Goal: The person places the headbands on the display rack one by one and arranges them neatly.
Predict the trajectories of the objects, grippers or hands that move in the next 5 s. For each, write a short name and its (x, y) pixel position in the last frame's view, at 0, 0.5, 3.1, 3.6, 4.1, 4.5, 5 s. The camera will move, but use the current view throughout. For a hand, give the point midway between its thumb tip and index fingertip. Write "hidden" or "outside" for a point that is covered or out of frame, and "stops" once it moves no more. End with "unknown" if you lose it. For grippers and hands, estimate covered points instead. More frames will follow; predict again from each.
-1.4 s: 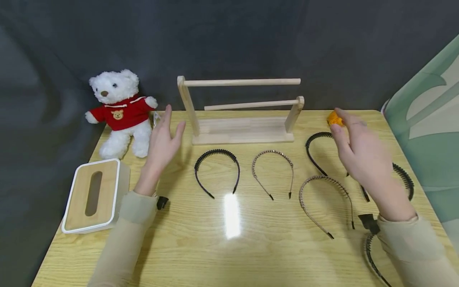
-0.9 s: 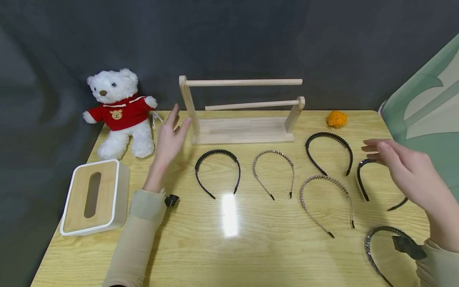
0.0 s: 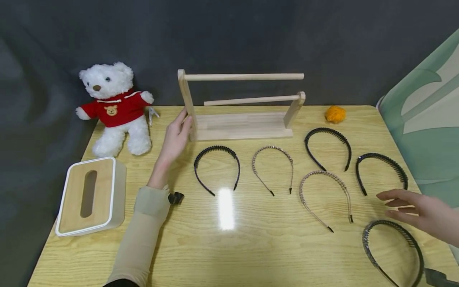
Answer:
blue rhinestone headband: (378, 222) (378, 222) (369, 225) (380, 227) (383, 199) (375, 182) (365, 150)
right hand: (387, 204) (390, 221) (394, 236) (397, 235) (396, 212) (385, 192) (373, 159)

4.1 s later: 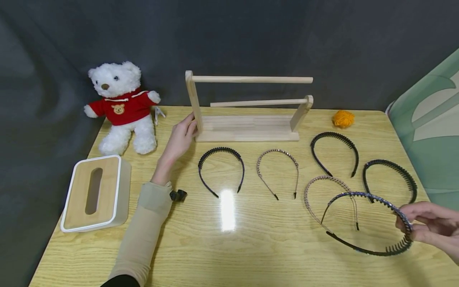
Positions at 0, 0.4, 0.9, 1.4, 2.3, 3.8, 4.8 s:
blue rhinestone headband: (398, 211) (389, 194) (376, 161) (378, 135) (373, 99) (336, 73) (304, 69)
right hand: (405, 222) (394, 200) (383, 165) (382, 138) (377, 104) (340, 76) (307, 71)

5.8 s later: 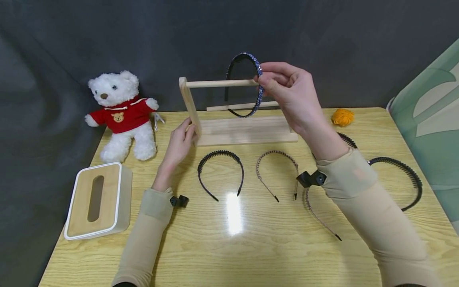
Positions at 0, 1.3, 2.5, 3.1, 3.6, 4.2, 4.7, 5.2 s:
blue rhinestone headband: (260, 71) (213, 70) (191, 80) (191, 81) (190, 84) stops
right hand: (264, 74) (218, 74) (198, 82) (198, 85) (197, 90) (201, 89) (227, 85) (267, 92)

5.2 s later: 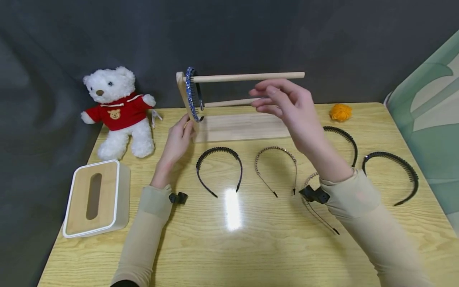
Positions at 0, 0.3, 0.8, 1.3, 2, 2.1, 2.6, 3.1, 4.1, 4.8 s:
pink rhinestone headband: (315, 175) (315, 175) (315, 175) (315, 175) (315, 175) (315, 175) (315, 175) (325, 174) (327, 177) (337, 178)
right hand: (266, 88) (298, 94) (328, 128) (342, 154) (341, 173) (340, 173) (340, 176) (342, 177) (347, 183) (356, 186)

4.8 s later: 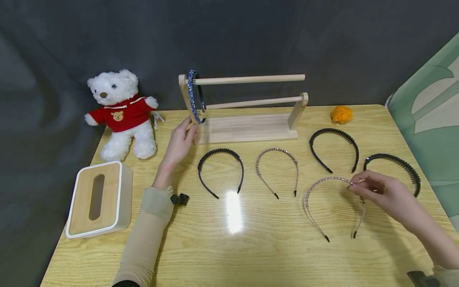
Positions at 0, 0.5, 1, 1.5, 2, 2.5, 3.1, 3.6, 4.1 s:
pink rhinestone headband: (336, 178) (340, 178) (344, 173) (346, 161) (351, 146) (360, 124) (358, 112) (355, 99) (350, 88)
right hand: (357, 188) (360, 190) (361, 187) (362, 177) (365, 162) (375, 141) (372, 129) (367, 118) (361, 108)

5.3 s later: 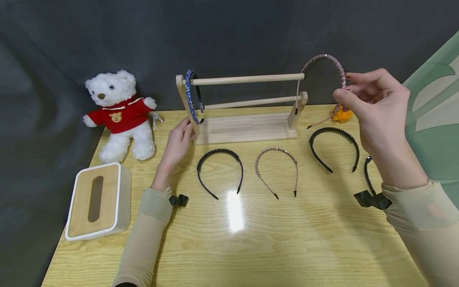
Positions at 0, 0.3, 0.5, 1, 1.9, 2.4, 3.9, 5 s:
pink rhinestone headband: (339, 64) (334, 59) (331, 57) (322, 53) (292, 53) (281, 53) (239, 59) (210, 72)
right hand: (347, 86) (343, 81) (338, 80) (329, 76) (300, 75) (289, 76) (248, 84) (218, 93)

